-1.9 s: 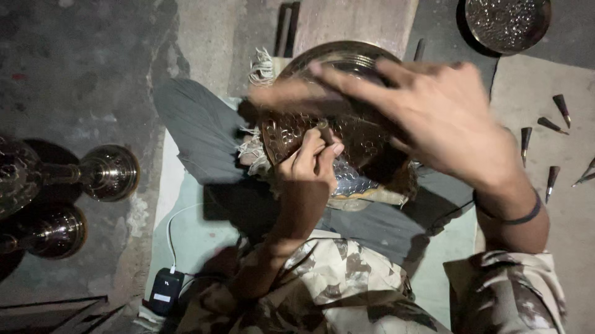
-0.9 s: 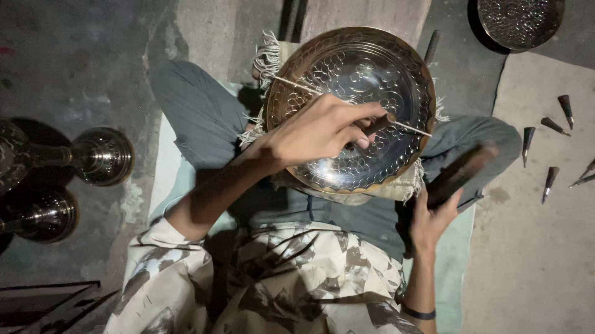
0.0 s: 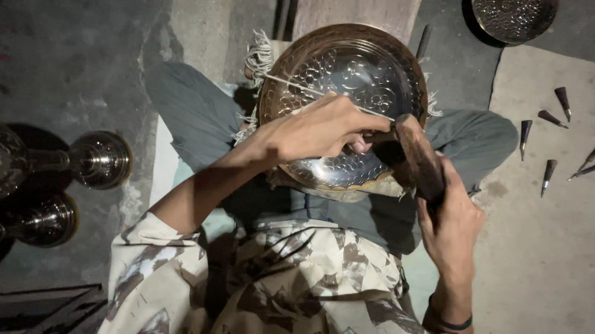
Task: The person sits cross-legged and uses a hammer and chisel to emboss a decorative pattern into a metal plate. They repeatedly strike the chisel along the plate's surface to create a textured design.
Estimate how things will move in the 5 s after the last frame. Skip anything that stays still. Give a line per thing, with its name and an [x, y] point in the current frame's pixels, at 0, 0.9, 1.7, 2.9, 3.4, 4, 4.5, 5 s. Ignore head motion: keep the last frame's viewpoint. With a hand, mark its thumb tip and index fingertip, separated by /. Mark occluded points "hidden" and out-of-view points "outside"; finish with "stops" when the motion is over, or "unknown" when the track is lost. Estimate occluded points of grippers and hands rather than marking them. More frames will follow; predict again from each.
wooden mallet stick: [421, 160] [486, 134] [357, 71] [419, 117] [413, 187] [447, 133] [410, 81] [482, 111]
small metal chisel: [381, 135] [369, 119] [334, 115] [359, 127] [376, 160] [351, 120] [348, 120] [270, 130]
left hand: [354, 140]/[389, 125] [343, 123]/[370, 111] [329, 124]/[333, 108] [346, 134]/[358, 122] [355, 152]/[390, 151] [335, 131]/[337, 128] [341, 130]/[341, 122] [291, 137]/[291, 131]
right hand: [420, 194]/[442, 159] [458, 157]/[498, 135] [411, 120]/[389, 56] [427, 154]/[444, 95] [412, 213]/[434, 172] [439, 157]/[467, 117] [405, 120]/[413, 56] [427, 144]/[460, 140]

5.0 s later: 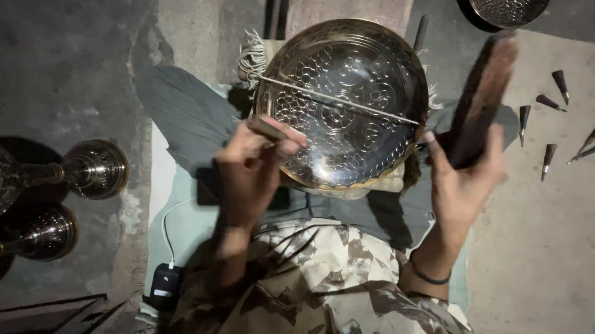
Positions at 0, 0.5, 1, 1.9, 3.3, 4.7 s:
wooden mallet stick: [482, 100] [440, 129] [499, 102] [491, 110] [292, 50] [532, 103]
small metal chisel: [268, 131] [308, 147] [296, 104] [384, 108] [315, 118] [375, 98]
left hand: [290, 138]/[289, 130] [319, 151]/[321, 151] [308, 122]/[307, 110] [364, 120]/[390, 96] [319, 122]/[317, 121] [357, 109]/[378, 89]
right hand: [428, 136]/[460, 130] [406, 159]/[425, 141] [444, 128]/[474, 121] [440, 142]/[465, 134] [366, 82]/[346, 29] [468, 122]/[508, 79]

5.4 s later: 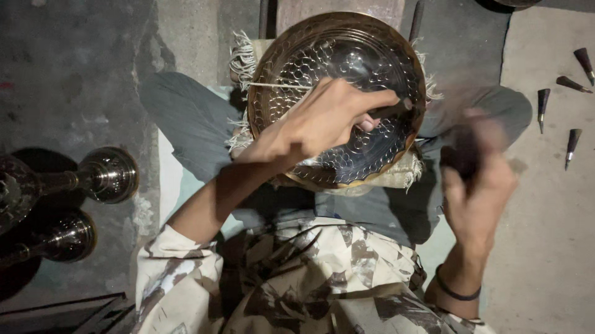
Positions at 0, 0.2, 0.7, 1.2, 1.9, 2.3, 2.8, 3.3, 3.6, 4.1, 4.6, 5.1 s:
wooden mallet stick: [460, 130] [469, 134] [453, 77] [371, 49] [424, 72] [496, 89] [492, 114] [466, 142] [465, 116] [395, 86] [337, 80] [357, 114]
small metal chisel: [392, 109] [392, 120] [370, 105] [352, 102] [354, 104] [379, 100] [388, 111] [394, 128] [387, 119] [364, 112] [340, 112] [325, 139]
left hand: [349, 114]/[393, 96] [358, 121]/[404, 102] [350, 109]/[379, 91] [345, 113]/[351, 99] [360, 117]/[353, 105] [359, 111]/[379, 87] [350, 114]/[388, 100] [347, 130]/[398, 116] [349, 126]/[391, 109] [355, 124]/[365, 105] [337, 120]/[340, 105] [333, 138]/[338, 131]
right hand: [451, 162]/[468, 119] [447, 156]/[471, 119] [454, 132]/[464, 70] [431, 104]/[411, 39] [440, 132]/[450, 78] [467, 128]/[503, 101] [470, 153]/[498, 108] [460, 175]/[490, 126] [459, 153]/[479, 104] [459, 132]/[426, 60] [412, 97]/[356, 40] [430, 153]/[397, 84]

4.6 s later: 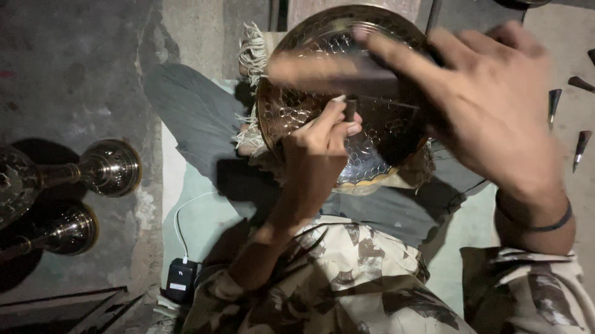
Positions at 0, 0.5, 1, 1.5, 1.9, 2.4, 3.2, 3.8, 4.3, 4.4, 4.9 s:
wooden mallet stick: [349, 76] [367, 111] [544, 92] [512, 136] [485, 158] [430, 109] [377, 70] [483, 67] [522, 164] [458, 161] [461, 180]
small metal chisel: [350, 109] [332, 136] [375, 108] [396, 120] [399, 134] [383, 121] [363, 115] [373, 114] [405, 142] [405, 149] [400, 152]
left hand: [346, 117]/[350, 101] [340, 135]/[346, 128] [366, 125]/[357, 124] [372, 125]/[400, 110] [361, 133]/[399, 121] [371, 130]/[376, 114] [357, 127]/[358, 109] [362, 124]/[369, 104] [389, 139]/[417, 128] [380, 146]/[414, 138] [389, 137]/[420, 145]
right hand: [426, 95]/[371, 35] [440, 153]/[411, 81] [485, 133]/[526, 82] [457, 163]/[506, 106] [451, 181]/[500, 151] [485, 161]/[468, 101] [439, 127]/[417, 52] [462, 125]/[487, 43] [452, 163]/[526, 139] [440, 185]/[483, 155] [429, 194]/[468, 174]

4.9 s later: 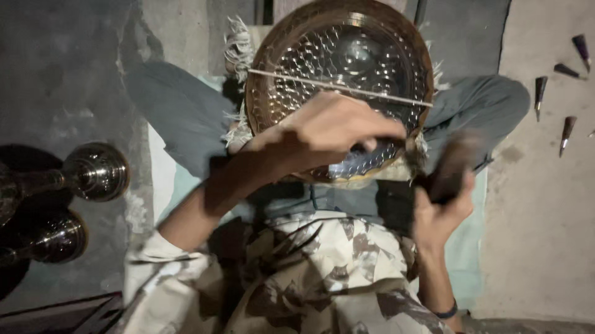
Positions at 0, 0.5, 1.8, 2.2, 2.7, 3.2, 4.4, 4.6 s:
wooden mallet stick: [453, 169] [534, 106] [378, 87] [394, 61] [409, 68] [443, 58] [481, 131] [526, 101]
small metal chisel: [392, 144] [374, 111] [338, 117] [349, 112] [343, 111] [369, 112] stops
left hand: [381, 129]/[412, 136] [364, 121]/[368, 105] [344, 125]/[342, 125] [351, 125]/[350, 123] [349, 122]/[346, 116] [361, 120]/[365, 106] [365, 122]/[371, 99] [362, 133]/[354, 128]
right hand: [422, 185]/[459, 163] [465, 133]/[497, 104] [457, 87]/[404, 34] [467, 104]/[421, 30] [472, 103]/[463, 29] [460, 105]/[452, 26] [439, 143]/[472, 128] [471, 126]/[493, 111]

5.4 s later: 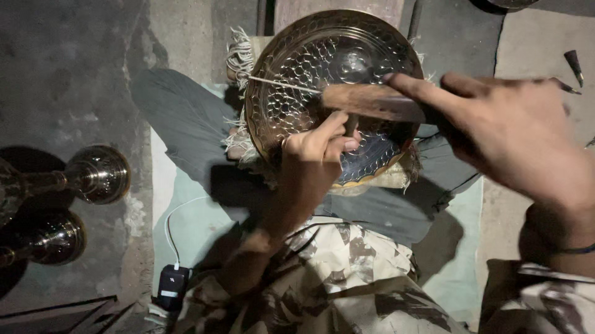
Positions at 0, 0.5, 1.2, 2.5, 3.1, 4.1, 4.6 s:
wooden mallet stick: [386, 104] [370, 96] [369, 82] [433, 171] [459, 125] [487, 95] [376, 71]
small metal chisel: [351, 125] [336, 125] [340, 122] [386, 159] [324, 125] [331, 123] [331, 123]
left hand: [346, 135]/[350, 115] [345, 134]/[341, 131] [348, 132]/[344, 130] [378, 157]/[387, 162] [330, 136]/[334, 128] [330, 136]/[333, 130] [329, 138]/[332, 134]
right hand: [443, 119]/[406, 70] [442, 113]/[390, 63] [446, 114]/[397, 65] [445, 179]/[497, 161] [418, 150]/[447, 139] [454, 132]/[483, 99] [435, 104]/[393, 69]

